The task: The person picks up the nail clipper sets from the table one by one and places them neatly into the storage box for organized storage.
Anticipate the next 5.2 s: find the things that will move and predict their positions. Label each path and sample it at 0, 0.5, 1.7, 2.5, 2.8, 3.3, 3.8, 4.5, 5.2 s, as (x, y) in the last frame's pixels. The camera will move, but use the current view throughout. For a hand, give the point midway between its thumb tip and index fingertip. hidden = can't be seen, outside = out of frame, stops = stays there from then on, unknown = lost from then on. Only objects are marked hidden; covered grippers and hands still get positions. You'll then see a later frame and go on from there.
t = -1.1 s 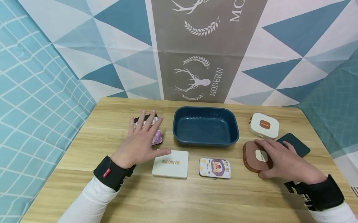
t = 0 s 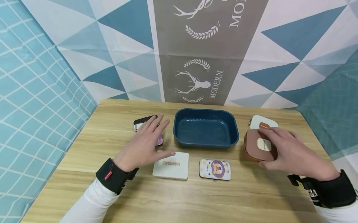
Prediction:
brown square nail clipper case: (261, 145) (243, 131) (194, 124) (189, 126) (188, 126) (188, 128) (188, 128) (192, 128) (192, 128)
left hand: (168, 137) (169, 138) (172, 141) (172, 142) (172, 142) (172, 141) (172, 142) (173, 141) (177, 140)
right hand: (258, 148) (239, 133) (191, 127) (185, 130) (184, 130) (185, 131) (185, 132) (194, 130) (215, 124)

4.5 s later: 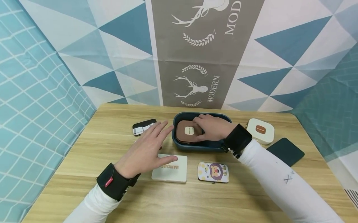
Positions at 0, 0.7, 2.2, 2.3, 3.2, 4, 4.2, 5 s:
white square case with orange label: (261, 131) (261, 131) (260, 129) (260, 129) (260, 127) (242, 118) (234, 118) (218, 125)
left hand: (171, 143) (175, 143) (182, 164) (183, 164) (181, 162) (178, 160) stops
right hand: (192, 133) (212, 127) (256, 130) (255, 130) (255, 129) (238, 120) (231, 120) (213, 127)

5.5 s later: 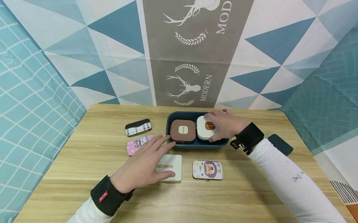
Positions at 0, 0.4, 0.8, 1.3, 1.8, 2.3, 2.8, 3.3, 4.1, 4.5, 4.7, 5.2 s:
pink cartoon nail clipper case: (139, 145) (139, 145) (139, 145) (139, 145) (139, 145) (139, 145) (139, 145) (139, 145) (148, 144) stops
right hand: (204, 129) (204, 129) (203, 130) (203, 132) (202, 133) (204, 128) (210, 132) (218, 143) (220, 150) (220, 152) stops

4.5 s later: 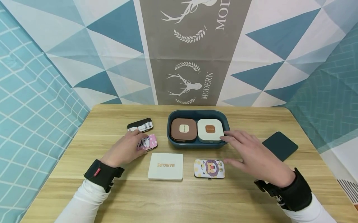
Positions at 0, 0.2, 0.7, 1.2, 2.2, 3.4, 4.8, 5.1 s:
pink cartoon nail clipper case: (145, 144) (145, 144) (146, 144) (147, 143) (163, 129) (189, 120) stops
left hand: (142, 144) (142, 145) (142, 145) (142, 144) (158, 129) (186, 122) stops
right hand: (220, 151) (219, 152) (221, 153) (222, 150) (224, 145) stops

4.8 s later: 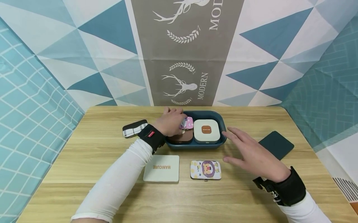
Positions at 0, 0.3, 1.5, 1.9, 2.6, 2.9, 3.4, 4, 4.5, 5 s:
pink cartoon nail clipper case: (183, 123) (183, 123) (176, 122) stops
left hand: (182, 125) (182, 125) (178, 118) (168, 115) (148, 119) (142, 123) (136, 128) (134, 128) (134, 129) (135, 125)

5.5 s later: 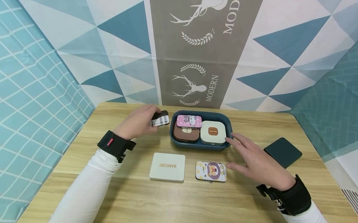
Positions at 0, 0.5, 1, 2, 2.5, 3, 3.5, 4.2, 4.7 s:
black and white plaid nail clipper case: (158, 119) (173, 121) (189, 127) (191, 132) (191, 133) (190, 134) stops
left hand: (154, 121) (170, 122) (186, 129) (188, 134) (188, 135) (187, 134) (187, 135) (185, 129) (177, 130)

